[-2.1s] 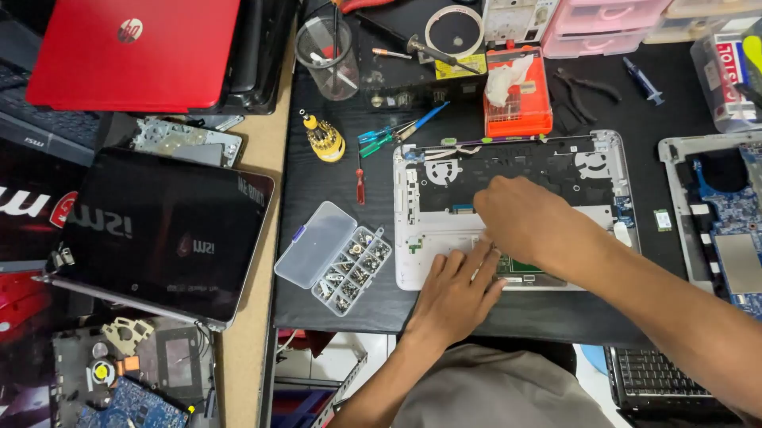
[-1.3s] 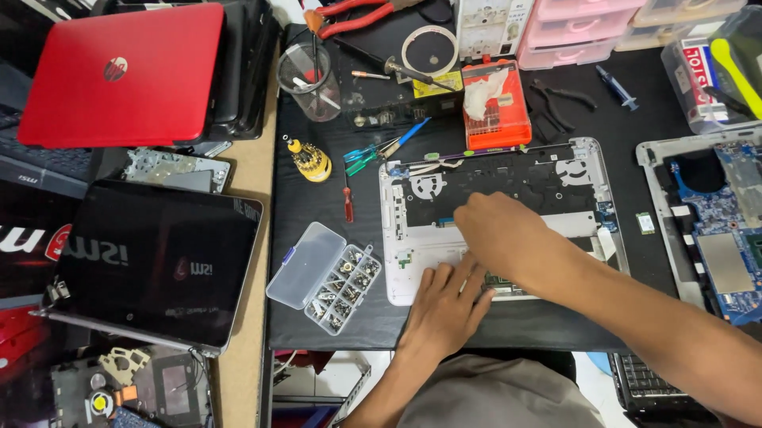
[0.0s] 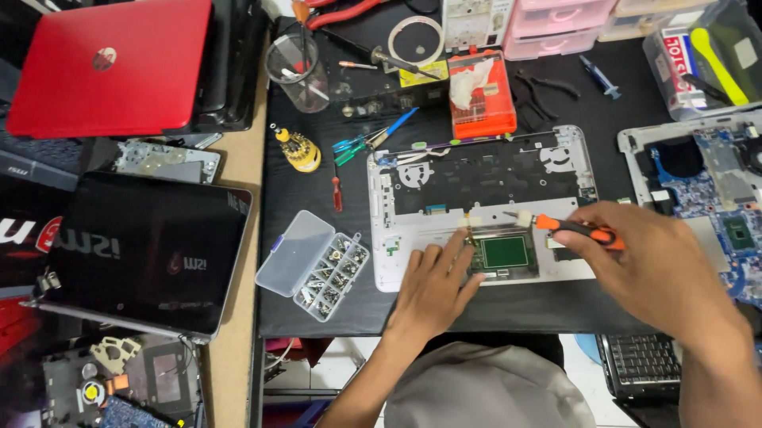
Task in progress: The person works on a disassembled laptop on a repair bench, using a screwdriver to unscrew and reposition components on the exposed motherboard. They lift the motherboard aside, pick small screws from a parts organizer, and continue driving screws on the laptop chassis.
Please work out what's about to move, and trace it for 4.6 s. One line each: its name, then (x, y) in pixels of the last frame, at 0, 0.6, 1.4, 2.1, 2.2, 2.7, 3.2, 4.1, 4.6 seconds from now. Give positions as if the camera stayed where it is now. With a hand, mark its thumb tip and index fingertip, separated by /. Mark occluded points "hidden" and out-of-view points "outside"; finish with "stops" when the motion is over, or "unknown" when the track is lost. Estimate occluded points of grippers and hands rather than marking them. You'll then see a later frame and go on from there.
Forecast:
orange and black screwdriver: (562, 225) (523, 297) (554, 268) (561, 263) (561, 263) (564, 253) (564, 259) (566, 299) (656, 314)
silver laptop palmrest chassis with green touchpad board: (483, 209) (483, 209) (483, 209) (488, 208) (488, 208) (487, 208) (489, 207) (492, 223) (493, 237)
left hand: (482, 274)/(470, 250) (448, 234)/(473, 217) (477, 277)/(466, 255) (466, 276)/(472, 267) (464, 277)/(471, 266) (459, 276)/(472, 266) (461, 276)/(475, 267) (465, 297)/(460, 291) (477, 317)/(467, 307)
right hand: (561, 241)/(573, 230) (527, 309)/(525, 283) (556, 279)/(553, 273) (562, 274)/(550, 275) (561, 275)/(549, 276) (567, 263)/(547, 270) (566, 268)/(549, 276) (566, 307)/(559, 284) (633, 307)/(657, 341)

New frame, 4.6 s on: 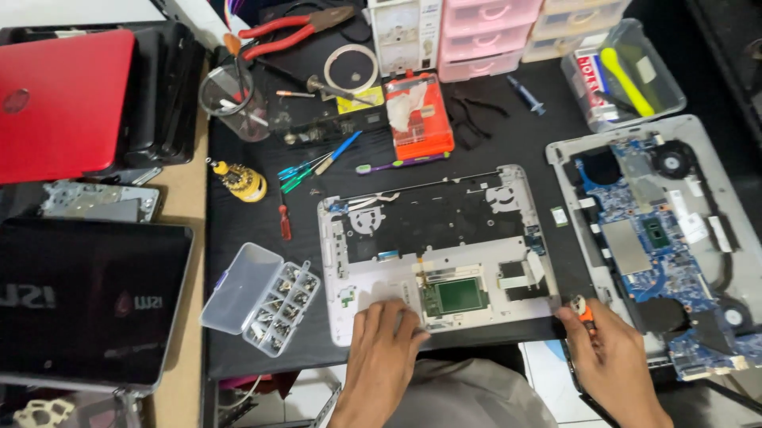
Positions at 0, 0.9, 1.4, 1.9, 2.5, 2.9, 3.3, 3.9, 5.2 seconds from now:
orange and black screwdriver: (587, 317) (712, 310) (688, 296) (686, 312) (621, 335) (578, 315) (704, 252) (702, 252) (610, 233)
long blue laptop motherboard: (655, 240) (655, 240) (654, 243) (648, 250) (554, 263) (473, 254) (425, 244) (420, 236) (461, 229)
left hand: (424, 335)/(414, 326) (622, 314)/(628, 286) (652, 293)/(647, 279) (645, 260)/(614, 224) (510, 282)/(481, 292) (436, 301)/(400, 330) (379, 291)/(360, 328) (337, 230)/(333, 210) (360, 192)/(365, 166)
right hand: (567, 312)/(591, 343) (651, 315)/(738, 274) (648, 302)/(709, 269) (636, 321)/(689, 298) (583, 352)/(608, 305) (539, 328)/(548, 262) (638, 223)/(631, 192) (643, 216)/(630, 207) (563, 229)/(591, 252)

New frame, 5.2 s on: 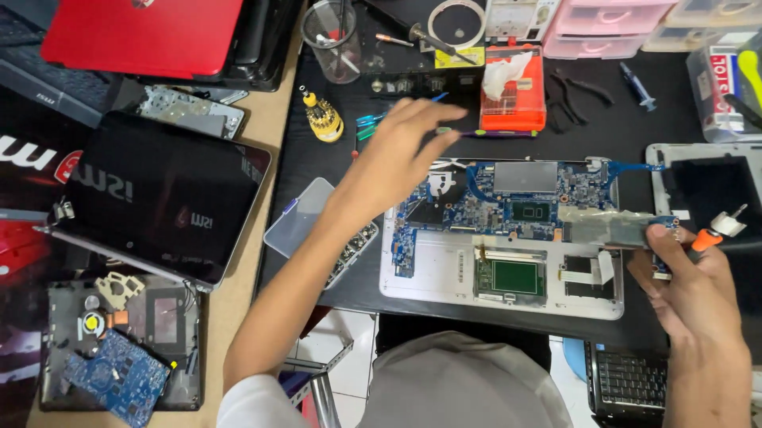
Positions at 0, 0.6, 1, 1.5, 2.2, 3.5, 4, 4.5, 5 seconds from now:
orange and black screwdriver: (707, 240) (678, 226) (675, 222) (672, 215) (657, 218) (635, 225) (620, 228) (614, 236) (607, 243)
long blue laptop motherboard: (524, 212) (514, 204) (509, 200) (508, 198) (507, 200) (503, 200) stops
left hand: (455, 136)/(465, 112) (373, 238)/(378, 211) (396, 257)/(399, 230) (404, 264)/(407, 233) (404, 261)/(400, 242) (432, 155)/(467, 153) (453, 151)/(455, 156) (446, 155)/(449, 162) (504, 196)/(497, 169)
right hand: (650, 227)/(677, 256) (629, 217)/(650, 242) (625, 214)/(647, 240) (622, 208)/(642, 237) (612, 207)/(603, 227) (601, 230)/(608, 248) (593, 236)/(619, 229) (601, 237)/(612, 232) (598, 248)/(610, 234)

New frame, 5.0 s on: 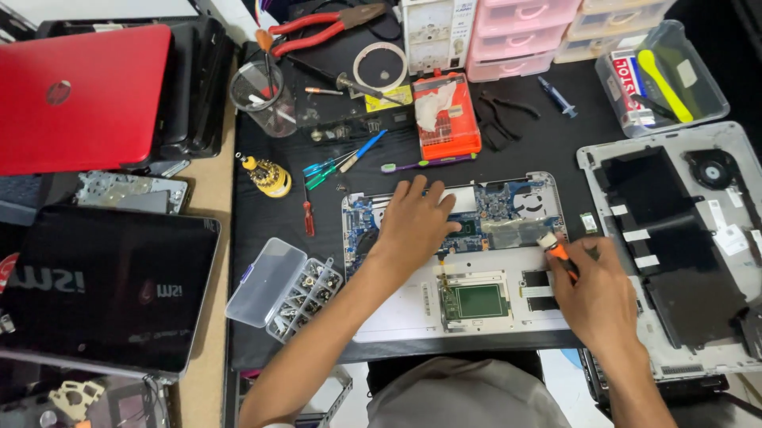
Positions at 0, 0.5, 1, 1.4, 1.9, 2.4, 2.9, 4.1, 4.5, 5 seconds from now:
orange and black screwdriver: (560, 254) (571, 257) (579, 272) (574, 289) (598, 301) (597, 298) (591, 295) (577, 300) (575, 297) (544, 283)
left hand: (457, 225)/(445, 199) (481, 253)/(465, 196) (483, 257)/(468, 203) (473, 254)/(467, 205) (507, 266)/(506, 227) (500, 272)/(551, 254) (510, 259)/(563, 247) (501, 253)/(544, 261) (502, 262)/(530, 245) (489, 290)/(471, 243)
right hand: (552, 261)/(561, 245) (557, 266)/(571, 242) (581, 282)/(569, 267) (584, 306)/(567, 263) (573, 295)/(581, 282) (565, 291)/(582, 279) (569, 295)/(566, 290) (565, 293)/(572, 289) (565, 289)/(561, 274) (556, 287)/(539, 245)

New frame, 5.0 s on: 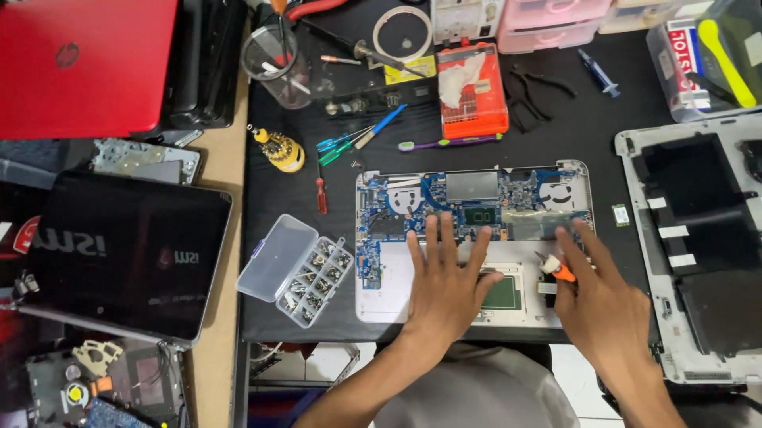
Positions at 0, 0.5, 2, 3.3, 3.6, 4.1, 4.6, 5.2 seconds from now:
orange and black screwdriver: (563, 273) (558, 266) (568, 267) (575, 293) (579, 295) (583, 293) (597, 283) (593, 286)
left hand: (502, 277)/(488, 228) (457, 276)/(434, 231) (361, 308)/(372, 236) (371, 328)/(376, 283) (352, 344)/(362, 300) (372, 333)/(377, 291) (374, 315)/(373, 290) (367, 310)/(368, 299)
right hand: (576, 278)/(562, 233) (567, 278)/(557, 232) (577, 281)/(559, 234) (584, 304)/(570, 258) (583, 306)/(569, 254) (588, 304)/(570, 256) (590, 281)/(597, 245) (588, 285)/(593, 247)

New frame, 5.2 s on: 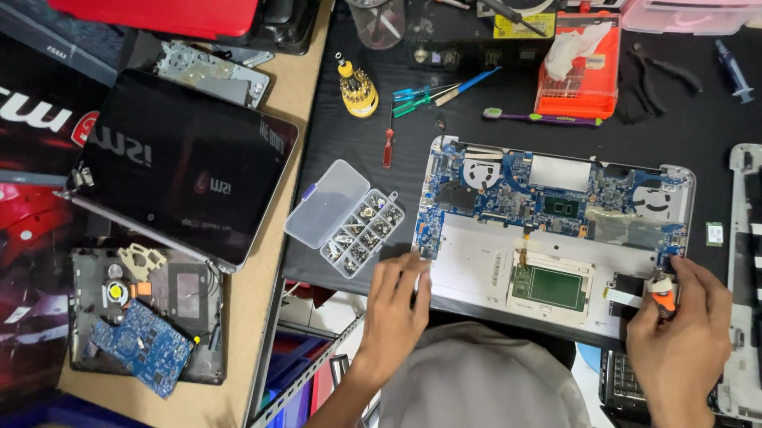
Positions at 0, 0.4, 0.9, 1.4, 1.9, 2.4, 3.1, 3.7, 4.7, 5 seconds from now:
orange and black screwdriver: (664, 301) (662, 301) (660, 299) (661, 299) (684, 298) (695, 299) (630, 274) (522, 277) (396, 263) (385, 260)
left hand: (426, 276)/(430, 265) (425, 263)/(422, 260) (413, 258)/(418, 263) (407, 260)/(435, 228) (385, 249)/(416, 254) (418, 260)/(434, 252) (481, 300)/(445, 265) (454, 296)/(441, 289) (315, 267)/(321, 257) (304, 269)/(303, 259)
right hand: (658, 298)/(676, 261) (654, 300)/(675, 261) (656, 296)/(674, 260) (657, 298)/(673, 262) (671, 291)/(679, 259) (670, 283)/(680, 264) (606, 278)/(616, 258) (522, 291)/(520, 258) (390, 270)/(394, 255) (381, 269)/(379, 252)

